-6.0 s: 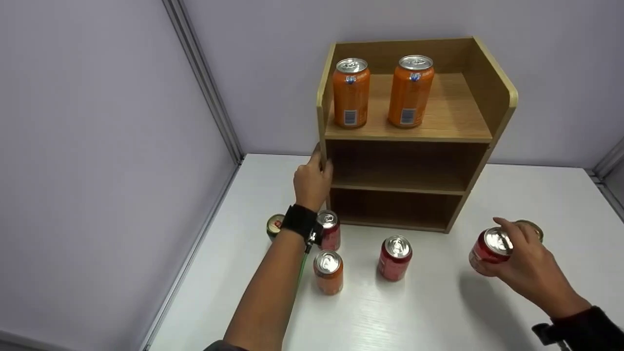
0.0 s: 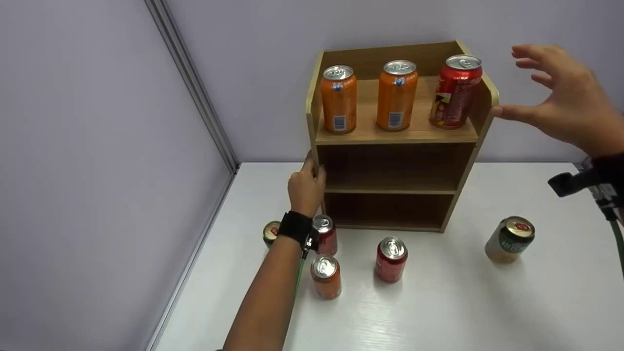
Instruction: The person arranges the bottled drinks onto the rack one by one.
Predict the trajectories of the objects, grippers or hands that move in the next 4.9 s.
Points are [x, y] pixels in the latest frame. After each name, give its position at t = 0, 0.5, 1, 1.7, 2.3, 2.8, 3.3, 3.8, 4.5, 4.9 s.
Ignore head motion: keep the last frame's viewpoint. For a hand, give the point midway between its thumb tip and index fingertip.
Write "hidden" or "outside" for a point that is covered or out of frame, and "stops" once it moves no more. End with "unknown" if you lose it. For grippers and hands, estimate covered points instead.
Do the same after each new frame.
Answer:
green and gold can: [510, 240] [510, 240] [510, 240] [510, 240] [509, 240] [509, 240] [504, 236] [464, 208] [388, 179] [366, 171]
right hand: [501, 83] [534, 124] [555, 172] [529, 216] [513, 229] [509, 230] [503, 227] [460, 203] [387, 172] [365, 163]

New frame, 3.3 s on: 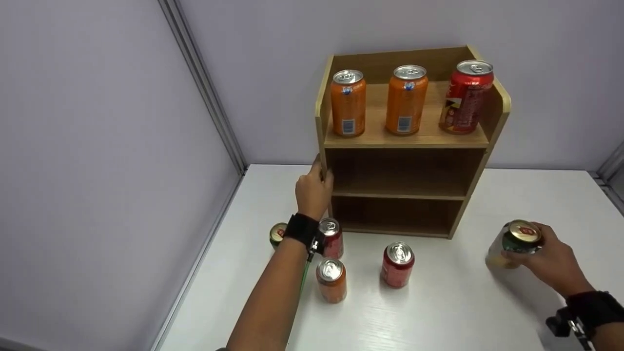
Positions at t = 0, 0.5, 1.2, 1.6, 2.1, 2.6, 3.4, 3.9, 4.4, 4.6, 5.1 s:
green and gold can: [515, 244] [473, 214] [396, 184] [374, 175] [355, 168] stops
right hand: [513, 235] [469, 209] [395, 177] [373, 167] [355, 157] [352, 155] [352, 157] [364, 168] [378, 191] [384, 201] [394, 234]

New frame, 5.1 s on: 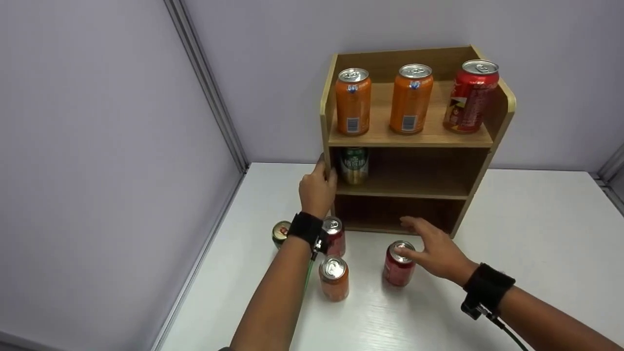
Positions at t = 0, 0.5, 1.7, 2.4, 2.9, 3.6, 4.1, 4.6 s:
red soda can: [399, 264] [400, 263] [398, 260] [412, 229] [416, 199] [410, 178] [405, 172] [404, 168]
right hand: [397, 233] [394, 255] [392, 251] [411, 220] [414, 188] [408, 167] [406, 157] [403, 149]

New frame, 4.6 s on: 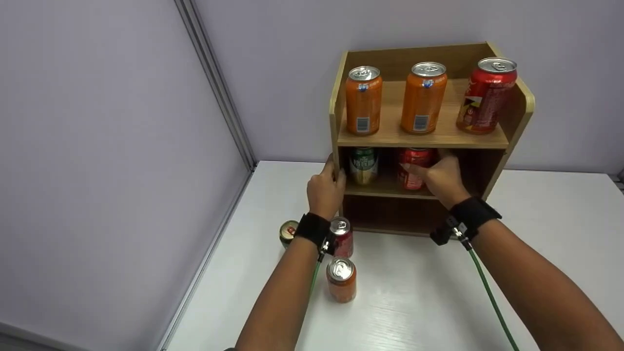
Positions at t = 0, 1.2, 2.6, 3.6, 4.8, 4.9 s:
left hand: [341, 163] [341, 162] [341, 163] [341, 169] [340, 178] [341, 184]
right hand: [413, 150] [412, 148] [493, 178] [482, 200] [467, 201] [467, 200]

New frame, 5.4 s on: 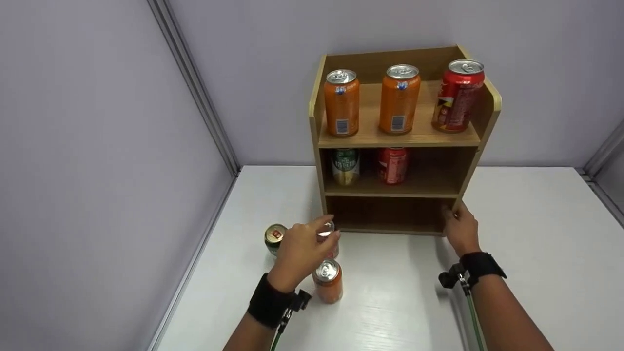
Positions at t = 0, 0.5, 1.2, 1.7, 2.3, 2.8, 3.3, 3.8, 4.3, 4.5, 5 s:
orange soda can: [328, 281] [328, 281] [332, 280] [334, 279] [365, 259] [396, 217] [418, 191] [435, 180] [439, 169] [443, 166] [445, 162]
left hand: [337, 222] [336, 261] [332, 271] [337, 273] [372, 252] [399, 211] [422, 187] [436, 174] [441, 166] [444, 165] [448, 161]

